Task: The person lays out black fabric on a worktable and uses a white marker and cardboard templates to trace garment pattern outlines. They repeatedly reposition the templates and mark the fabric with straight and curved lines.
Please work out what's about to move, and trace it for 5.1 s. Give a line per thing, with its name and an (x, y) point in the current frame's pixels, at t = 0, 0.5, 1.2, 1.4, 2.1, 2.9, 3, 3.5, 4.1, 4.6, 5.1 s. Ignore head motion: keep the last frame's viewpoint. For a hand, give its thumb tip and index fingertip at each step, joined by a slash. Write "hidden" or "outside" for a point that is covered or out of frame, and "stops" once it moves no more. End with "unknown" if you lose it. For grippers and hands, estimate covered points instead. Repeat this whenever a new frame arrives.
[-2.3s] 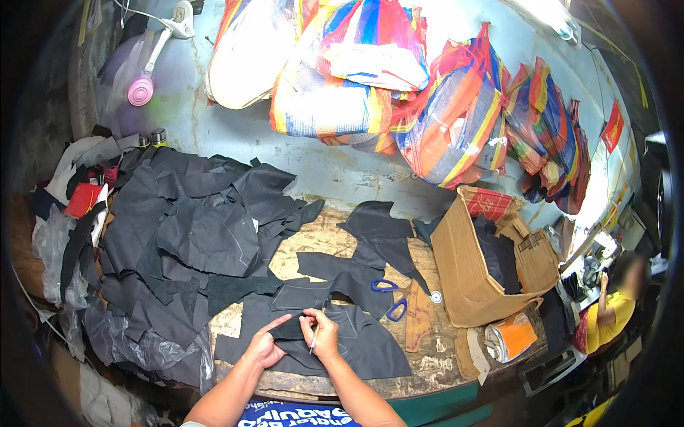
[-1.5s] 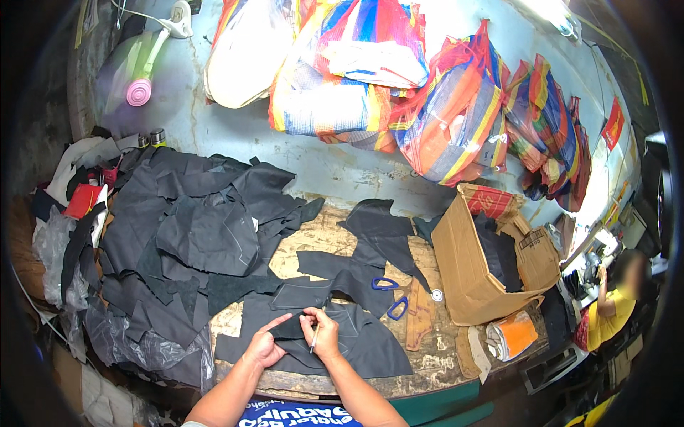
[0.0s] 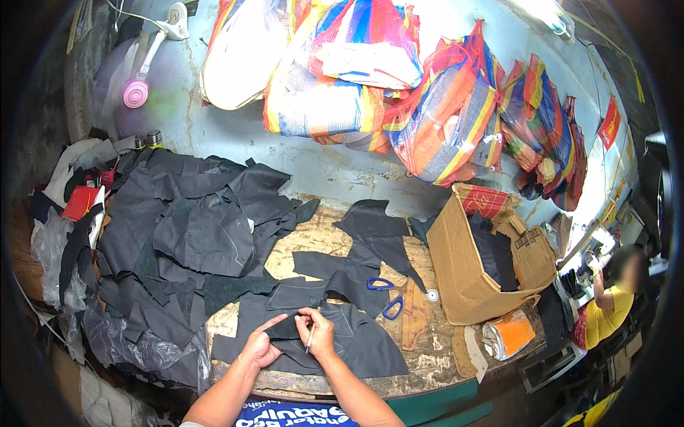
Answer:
marker pen: hidden (319, 338) (345, 349) (381, 348) (377, 358) (358, 364) (359, 364) (377, 373) hidden hidden hidden
rounded black fabric piece with traced outlines: (289, 336) (294, 337) (286, 345) (283, 332) (307, 338) (307, 350) (306, 349) (323, 347) (519, 227) (519, 249) (507, 254)
long black fabric strip: (329, 289) (329, 289) (329, 289) (329, 289) (329, 289) (329, 289) (329, 289) (329, 289) (324, 286) (303, 307) (317, 280)
left hand: (278, 324)/(286, 315) (275, 320)/(284, 314) (235, 329)/(244, 321) (224, 324)/(245, 317) (252, 339)/(258, 325) outside outside (276, 352)/(261, 322) (284, 300)/(269, 275) (230, 310)/(217, 290) (256, 271)/(264, 246)

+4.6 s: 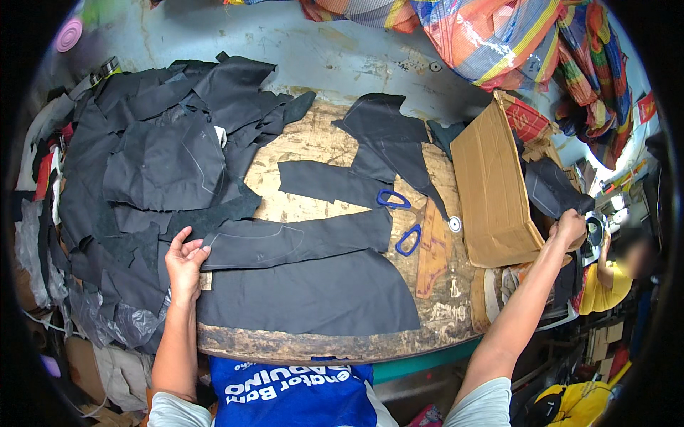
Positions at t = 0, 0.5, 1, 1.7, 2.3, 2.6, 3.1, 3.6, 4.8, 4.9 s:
marker pen: hidden hidden hidden hidden (442, 285) (455, 303) (445, 251) (483, 265) (457, 311) (475, 312)
rounded black fabric piece with traced outlines: (554, 190) (541, 192) (533, 187) hidden hidden hidden hidden hidden hidden hidden
long black fabric strip: (294, 240) (303, 227) (382, 148) (286, 273) (281, 280) (289, 276) (318, 154) (308, 151) stops
angular black fabric piece with traced outlines: (166, 165) (166, 165) (166, 165) (166, 165) (166, 165) (166, 165) (166, 165) (166, 165) (310, 267) (310, 265)
boot-shaped cardboard template: (433, 254) (433, 254) (433, 254) (433, 254) (438, 247) (446, 268) (435, 245) (431, 228) (459, 282) (476, 288)
wing-shaped cardboard template: hidden hidden hidden hidden hidden (434, 221) (434, 221) (458, 257) (431, 209) (431, 209)
left hand: (207, 250)/(191, 226) (208, 217)/(224, 171) (261, 70)/(349, 19) (206, 270)/(194, 244) (273, 308)/(272, 277) (291, 298)/(294, 266) (311, 180)/(323, 141) (325, 261)/(324, 237) (348, 353)/(348, 312) (331, 333)/(323, 292)
right hand: (573, 208)/(572, 206) (558, 201)/(558, 198) (551, 197)/(552, 198) unknown

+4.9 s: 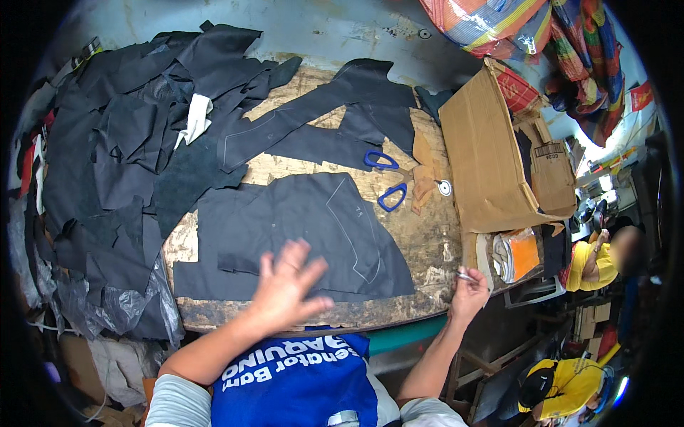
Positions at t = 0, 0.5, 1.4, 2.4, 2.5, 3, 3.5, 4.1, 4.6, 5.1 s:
marker pen: (468, 278) (387, 268) (421, 251) (442, 248) (444, 248) (357, 222) (278, 225) (341, 204) (361, 266) (292, 249)
angular black fabric piece with traced outlines: (299, 230) (297, 245) (303, 248) stops
boot-shaped cardboard template: (468, 254) (362, 234) (415, 194) (291, 236) (292, 236) (294, 235) (280, 223) (290, 233) (292, 232) (325, 242)
left hand: (323, 300)/(314, 257) (253, 274)/(245, 259) (284, 280)/(276, 250) (321, 292)/(311, 258) (324, 294)/(314, 259) (325, 296)/(315, 259) (324, 298)/(320, 264) (323, 295)/(315, 259) (320, 294)/(314, 261) (288, 185)/(300, 200)
right hand: (457, 267)/(465, 268) (373, 268)/(385, 260) (409, 239)/(428, 230) (405, 233)/(399, 230) (434, 233)/(416, 224) (323, 223)/(324, 214) (261, 239)/(265, 238) (311, 208)/(313, 210) (339, 255)/(342, 252) (264, 252)/(266, 248)

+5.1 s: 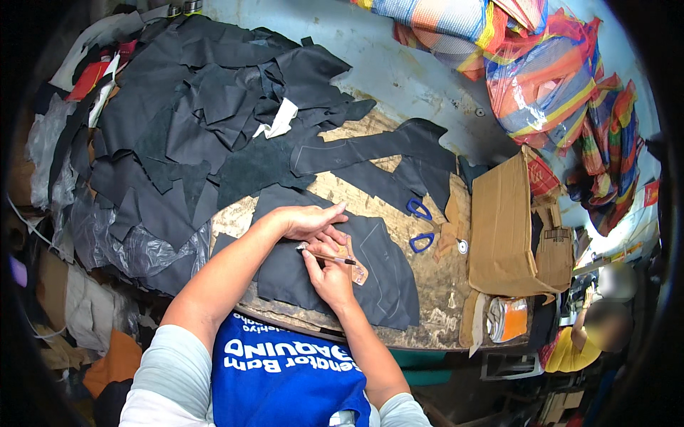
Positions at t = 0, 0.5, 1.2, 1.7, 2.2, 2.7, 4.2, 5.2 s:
marker pen: (331, 258) (407, 291) (364, 309) (377, 315) (365, 310) (378, 292) hidden (368, 320)
boot-shaped cardboard template: (351, 265) (341, 261) (322, 289) (329, 286) (323, 283) (319, 278) (335, 290) (302, 261)
left hand: (345, 204)/(344, 222) (351, 233)/(346, 227) (319, 334)/(327, 310) (314, 309)/(328, 293) (314, 313)/(319, 297) (329, 333)/(323, 299) (313, 293)/(337, 282) (293, 275)/(283, 247)
right hand: (306, 253)/(308, 251) (381, 282)/(383, 281) (355, 299)/(360, 293) (362, 305)/(374, 296) (352, 304)/(364, 292) (356, 286)/(355, 277) (350, 300)/(355, 301) (338, 305)/(339, 304)

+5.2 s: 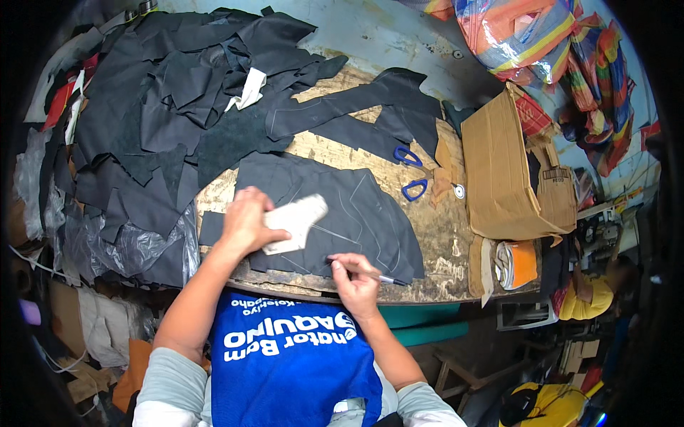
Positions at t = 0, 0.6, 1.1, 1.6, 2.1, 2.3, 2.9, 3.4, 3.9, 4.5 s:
marker pen: (369, 274) (351, 276) (361, 191) (356, 195) (429, 246) (427, 268) (404, 255) (463, 262) (428, 272) (388, 281)
angular black fabric piece with traced outlines: (329, 222) (329, 222) (329, 222) (329, 222) (334, 220) (338, 217) (219, 114) stops
large plain black fabric sheet: (246, 176) (246, 176) (246, 176) (246, 176) (246, 176) (429, 248) (322, 212) (344, 194) (308, 198) (288, 206)
boot-shaped cardboard template: (293, 223) (259, 201) (259, 195) (263, 193) (309, 202) (321, 200) (256, 198) (253, 183) (205, 184) (352, 234)
left hand: (286, 239)/(271, 212) (259, 221)/(233, 209) (259, 224)/(231, 211) (259, 224)/(232, 212) (285, 216)/(274, 207) (290, 213)/(283, 212) (235, 204)/(226, 203) (220, 203)/(217, 184) (183, 192)/(182, 178) (323, 261)/(321, 259)
right hand: (336, 263)/(337, 261) (323, 264)/(327, 262) (332, 187)/(332, 188) (332, 189)/(334, 189) (427, 217)/(427, 209) (429, 245)/(428, 240) (392, 248)/(406, 238) (445, 232)/(444, 227) (409, 226)/(408, 222) (358, 252)/(364, 236)

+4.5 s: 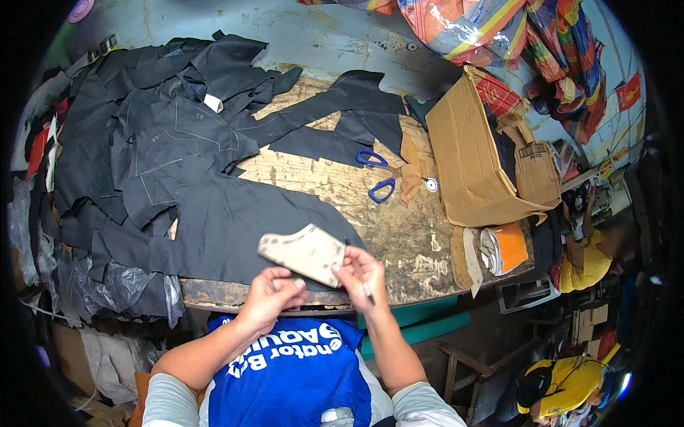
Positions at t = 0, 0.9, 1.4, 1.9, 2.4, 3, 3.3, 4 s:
marker pen: (367, 290) (361, 267) (398, 271) (408, 177) (417, 180) (432, 172) (385, 257) (335, 291)
large plain black fabric sheet: (256, 230) (255, 236) (282, 237) (303, 236) (287, 242) stops
boot-shaped cardboard template: (306, 253) (311, 228) (352, 230) stops
wing-shaped cardboard template: (410, 171) (410, 171) (410, 171) (409, 161) (406, 163) (410, 151) (309, 224) (273, 271)
left hand: (297, 279)/(296, 277) (322, 285)/(317, 248) (333, 301)/(336, 258) (284, 322)/(275, 277) (247, 307)/(238, 287) (239, 306)/(230, 292) (238, 305)/(227, 289) (246, 290)/(240, 278)
right hand: (331, 266)/(336, 249) (343, 251)/(353, 235) (385, 256)/(392, 252) (401, 174)/(415, 176) (406, 187)/(420, 179) (437, 161)/(435, 157) (346, 231)/(352, 228) (311, 289)/(323, 278)

